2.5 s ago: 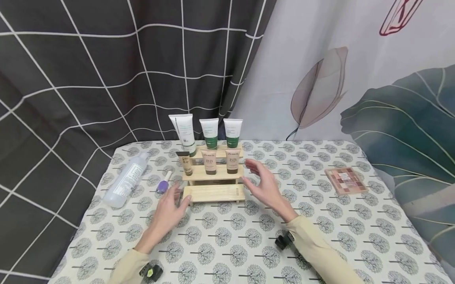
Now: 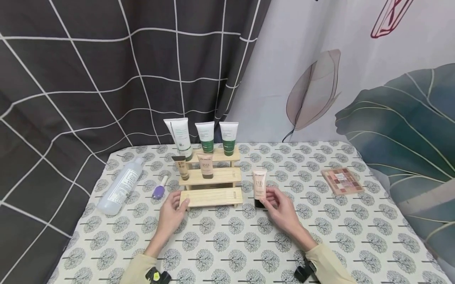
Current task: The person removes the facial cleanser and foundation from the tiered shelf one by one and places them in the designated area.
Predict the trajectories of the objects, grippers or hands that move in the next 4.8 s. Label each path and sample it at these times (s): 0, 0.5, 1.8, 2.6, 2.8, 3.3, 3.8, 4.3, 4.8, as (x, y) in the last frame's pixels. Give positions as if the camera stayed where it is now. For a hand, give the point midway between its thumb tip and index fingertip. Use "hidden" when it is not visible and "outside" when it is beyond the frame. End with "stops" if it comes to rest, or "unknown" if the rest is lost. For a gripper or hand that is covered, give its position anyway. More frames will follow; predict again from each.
beige BB cream tube with black cap: (259, 188) (258, 192) (254, 195) stops
beige BB cream tube with black cap: (206, 166) (206, 166) (206, 166) (206, 166) (206, 165) (210, 165) (227, 161) (252, 158) (271, 164)
right hand: (264, 198) (262, 203) (258, 183) (219, 165) (212, 167) (214, 168) (231, 164) (255, 163) (276, 169)

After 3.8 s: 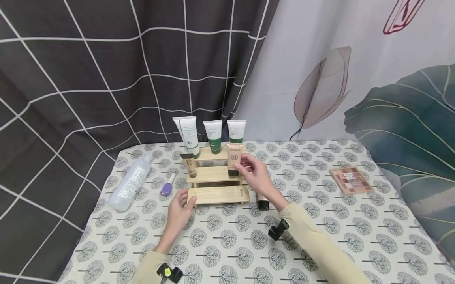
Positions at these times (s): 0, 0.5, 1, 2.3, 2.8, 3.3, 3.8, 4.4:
beige BB cream tube with black cap: (234, 159) (260, 156) (278, 163) (282, 192) stops
right hand: (238, 163) (263, 161) (283, 167) (288, 195) (289, 185) (263, 170) (224, 166) (195, 170)

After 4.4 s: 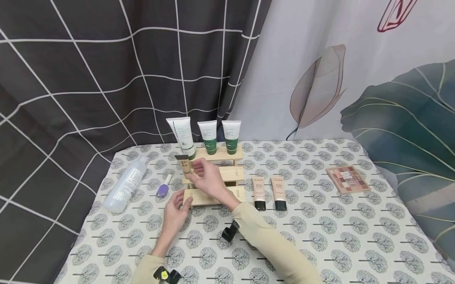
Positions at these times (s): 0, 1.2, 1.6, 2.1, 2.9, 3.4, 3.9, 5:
small gold and black foundation tube: (185, 166) (213, 165) (228, 169) (253, 172) (294, 178) (304, 187) (299, 189) (299, 192)
right hand: (191, 171) (213, 175) (227, 180) (252, 183) (293, 189) (306, 199) (304, 201) (309, 201)

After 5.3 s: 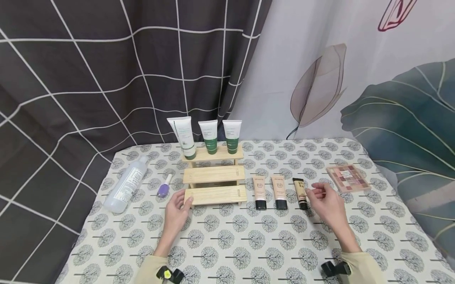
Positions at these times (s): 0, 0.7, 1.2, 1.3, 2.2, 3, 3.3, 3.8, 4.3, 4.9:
white and green cleanser tube: (232, 136) (232, 136) (232, 136) (232, 136) (244, 132) (260, 150) (259, 157) (258, 161) (258, 162) (261, 167)
right hand: (314, 189) (272, 157) (244, 145) (241, 145) (245, 142) (261, 161) (261, 167) (262, 168) (264, 165) (253, 150)

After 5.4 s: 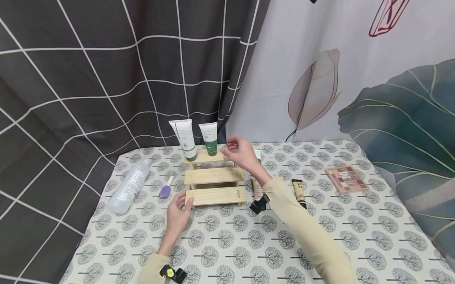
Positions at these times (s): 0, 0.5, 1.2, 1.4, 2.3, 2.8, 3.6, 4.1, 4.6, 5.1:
white and green cleanser tube: (210, 139) (210, 138) (211, 138) (213, 136) (247, 126) (263, 131) (276, 148) (276, 156) (274, 158) (273, 161)
right hand: (226, 146) (216, 146) (215, 148) (216, 146) (247, 139) (263, 143) (279, 160) (278, 165) stops

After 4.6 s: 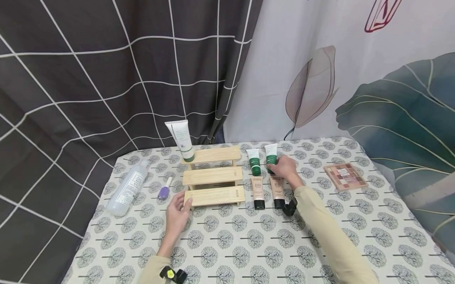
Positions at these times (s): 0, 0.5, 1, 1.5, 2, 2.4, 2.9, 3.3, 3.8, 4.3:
large white cleanser tube: (181, 140) (181, 140) (181, 140) (181, 140) (181, 140) (181, 140) (181, 140) (181, 139) (190, 137) (215, 130)
right hand: (275, 167) (276, 166) (276, 165) (267, 148) (242, 140) (215, 143) (193, 151) (190, 152) (196, 151) (217, 146)

